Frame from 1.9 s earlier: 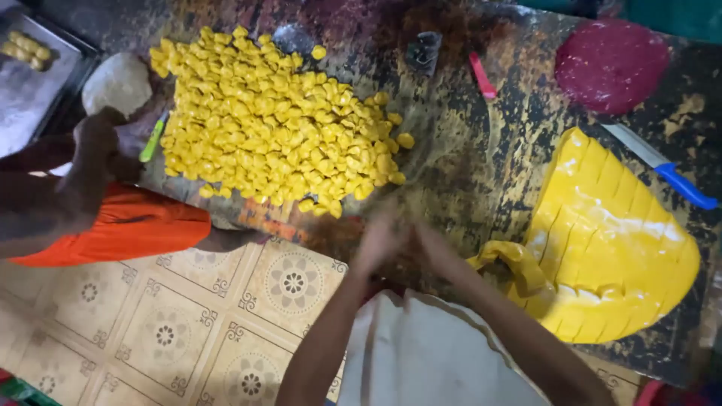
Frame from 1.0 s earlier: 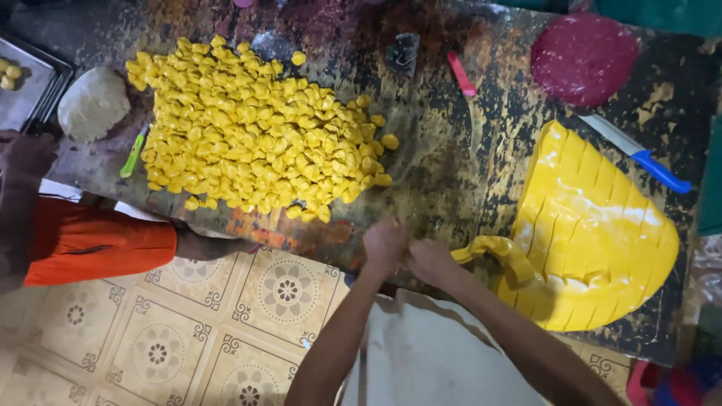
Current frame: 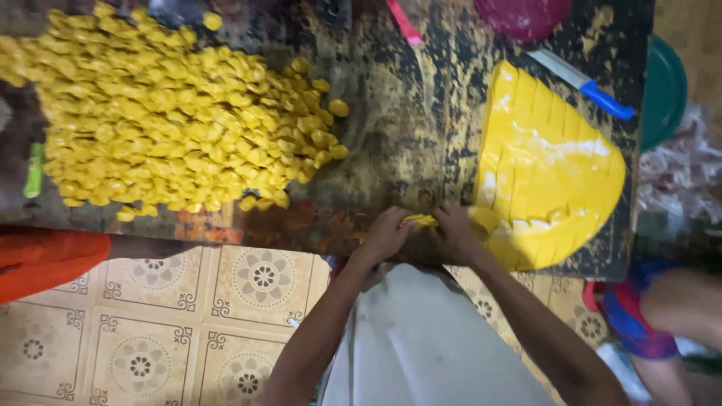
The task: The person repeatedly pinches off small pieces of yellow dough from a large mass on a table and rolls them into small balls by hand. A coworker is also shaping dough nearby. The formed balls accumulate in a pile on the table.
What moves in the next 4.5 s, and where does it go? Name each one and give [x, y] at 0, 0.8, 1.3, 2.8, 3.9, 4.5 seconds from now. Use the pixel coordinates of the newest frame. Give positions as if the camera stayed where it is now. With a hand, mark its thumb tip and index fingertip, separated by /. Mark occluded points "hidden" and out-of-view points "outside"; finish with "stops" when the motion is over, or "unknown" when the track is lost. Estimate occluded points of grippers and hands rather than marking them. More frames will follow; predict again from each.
yellow dough strip: [449, 220] [415, 233] [403, 226] [434, 227] [402, 231] hidden
left hand: [417, 222]/[414, 218] [350, 192]/[353, 218] [363, 209]/[359, 219] [372, 189]/[348, 155] [369, 212]/[362, 216] [387, 223]/[375, 212]
right hand: [430, 230]/[436, 223] [364, 240]/[373, 234] [374, 241]/[368, 206] [381, 203]/[391, 196] [384, 245]/[386, 220] [381, 241]/[376, 217]

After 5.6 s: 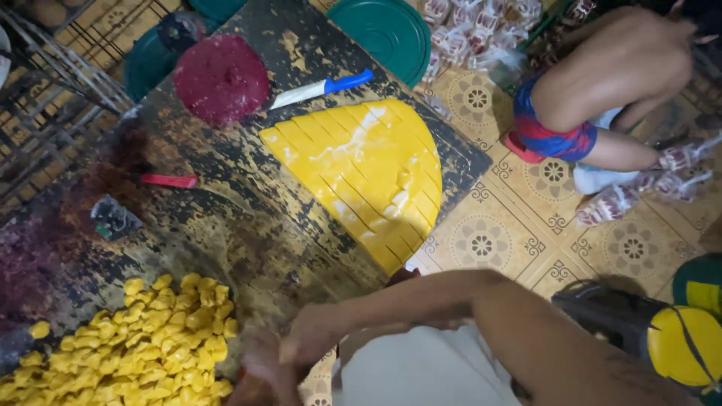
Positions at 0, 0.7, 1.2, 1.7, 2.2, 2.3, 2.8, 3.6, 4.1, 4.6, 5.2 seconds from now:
yellow dough strip: hidden hidden hidden [324, 196] [324, 196] [324, 196] [324, 196] [324, 196] [320, 188] [316, 206] [320, 241]
left hand: [254, 320]/[253, 323] [278, 321]/[289, 332] [217, 357]/[229, 351] [269, 326]/[282, 339] [203, 386]/[203, 380] [271, 371]/[264, 360] [190, 383]/[210, 398] [321, 255]/[321, 255] [272, 142]/[254, 137] [307, 227]/[293, 222] [313, 312]/[282, 297]
right hand: [291, 371]/[296, 362] [296, 335]/[300, 330] [283, 347]/[272, 346] [305, 344]/[296, 326] [246, 391]/[232, 359] [263, 402]/[247, 380] outside/[231, 391] [329, 230]/[327, 220] [295, 133]/[282, 115] [316, 195]/[297, 189] [342, 245]/[335, 220]

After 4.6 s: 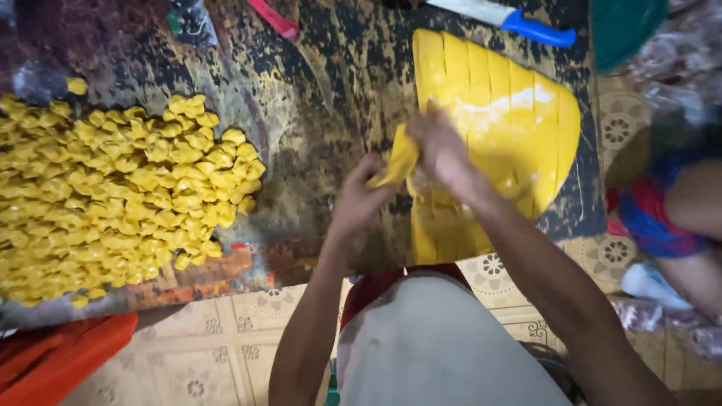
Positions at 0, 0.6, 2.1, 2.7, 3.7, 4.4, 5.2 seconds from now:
yellow dough strip: [404, 158] [365, 215] [237, 349] outside stops
left hand: [388, 185]/[379, 170] [335, 259]/[318, 230] [291, 301]/[271, 285] [280, 296]/[304, 304] [281, 300]/[304, 308] [284, 286]/[281, 288] [272, 276]/[294, 282]
right hand: [415, 150]/[400, 130] [404, 219]/[415, 190] [320, 286]/[306, 273] [290, 333]/[298, 313] [312, 305]/[304, 283] [281, 311]/[278, 297] [306, 302]/[318, 288]

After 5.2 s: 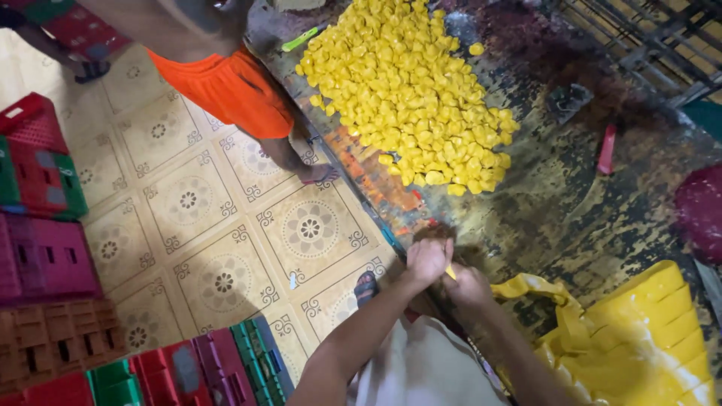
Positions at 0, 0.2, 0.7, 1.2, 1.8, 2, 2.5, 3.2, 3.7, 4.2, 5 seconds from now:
left hand: [454, 237]/[445, 254] [453, 216]/[437, 203] [448, 273]/[446, 255] [453, 238]/[443, 256] [456, 258]/[446, 265] [457, 248]/[443, 266] [459, 265]/[461, 263] [465, 243]/[461, 219] [468, 236]/[454, 255] [464, 270]/[462, 271] [469, 269]/[462, 275]
right hand: [439, 272]/[447, 276] [438, 269]/[443, 262] [435, 281]/[440, 255] [439, 271]/[447, 285] [444, 284]/[451, 256] [438, 276]/[442, 274] [442, 274]/[456, 252] [461, 264]/[466, 247] [453, 270]/[459, 275] [461, 284]/[463, 262] [458, 289]/[464, 265]

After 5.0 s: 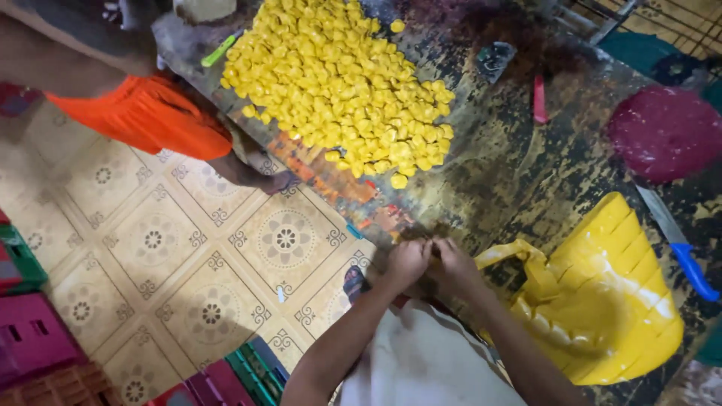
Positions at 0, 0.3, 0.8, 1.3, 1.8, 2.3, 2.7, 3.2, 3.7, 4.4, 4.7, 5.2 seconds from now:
yellow dough strip: [521, 248] [521, 248] [521, 248] [521, 248] [521, 248] [526, 251] [523, 255] [504, 272] [490, 272] stops
left hand: [434, 243]/[428, 250] [429, 206]/[422, 224] [438, 238]/[431, 251] [436, 214]/[428, 194] [439, 221]/[431, 242] [439, 255]/[442, 241] [455, 274]/[460, 252] [428, 247]/[430, 241] [425, 239]/[418, 253] [428, 225]/[420, 198] [426, 252]/[427, 248] [433, 239]/[423, 258]
right hand: [424, 265]/[426, 241] [415, 263]/[425, 264] [426, 267]/[435, 243] [433, 236]/[431, 235] [427, 266]/[437, 267] [452, 266]/[451, 247] [467, 278]/[468, 257] [448, 248]/[447, 246] [414, 276]/[424, 246] [425, 239]/[433, 214] [433, 272]/[441, 259] [418, 265]/[425, 265]

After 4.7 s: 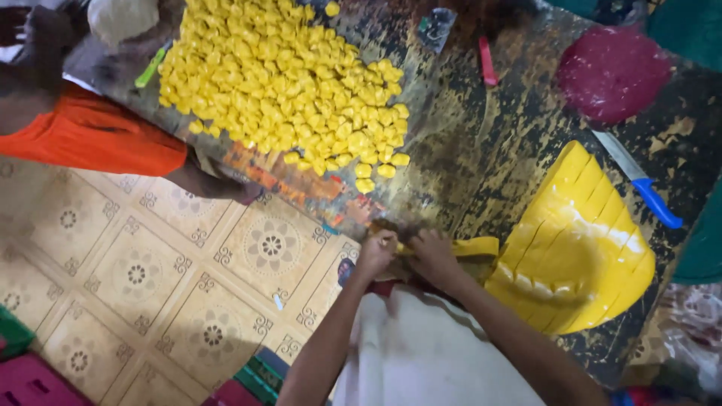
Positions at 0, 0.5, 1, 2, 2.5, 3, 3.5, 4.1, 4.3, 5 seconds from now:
yellow dough strip: [472, 247] [472, 247] [472, 247] [472, 247] [408, 247] [420, 253] [408, 257] [391, 262] [395, 230] [380, 271]
left hand: [398, 242]/[399, 237] [401, 228]/[395, 249] [391, 246]/[393, 227] [386, 199]/[377, 207] [395, 242]/[397, 236] [398, 227]/[395, 245] [387, 240]/[390, 236] [379, 206]/[377, 225] [372, 207]/[355, 191] [372, 199]/[368, 216]
right hand: [408, 261]/[413, 246] [391, 257]/[398, 255] [382, 254]/[380, 232] [398, 251]/[402, 244] [406, 264]/[408, 240] [395, 259]/[395, 248] [383, 247]/[380, 226] [380, 265]/[386, 262] [376, 250]/[383, 221] [375, 273]/[378, 265]

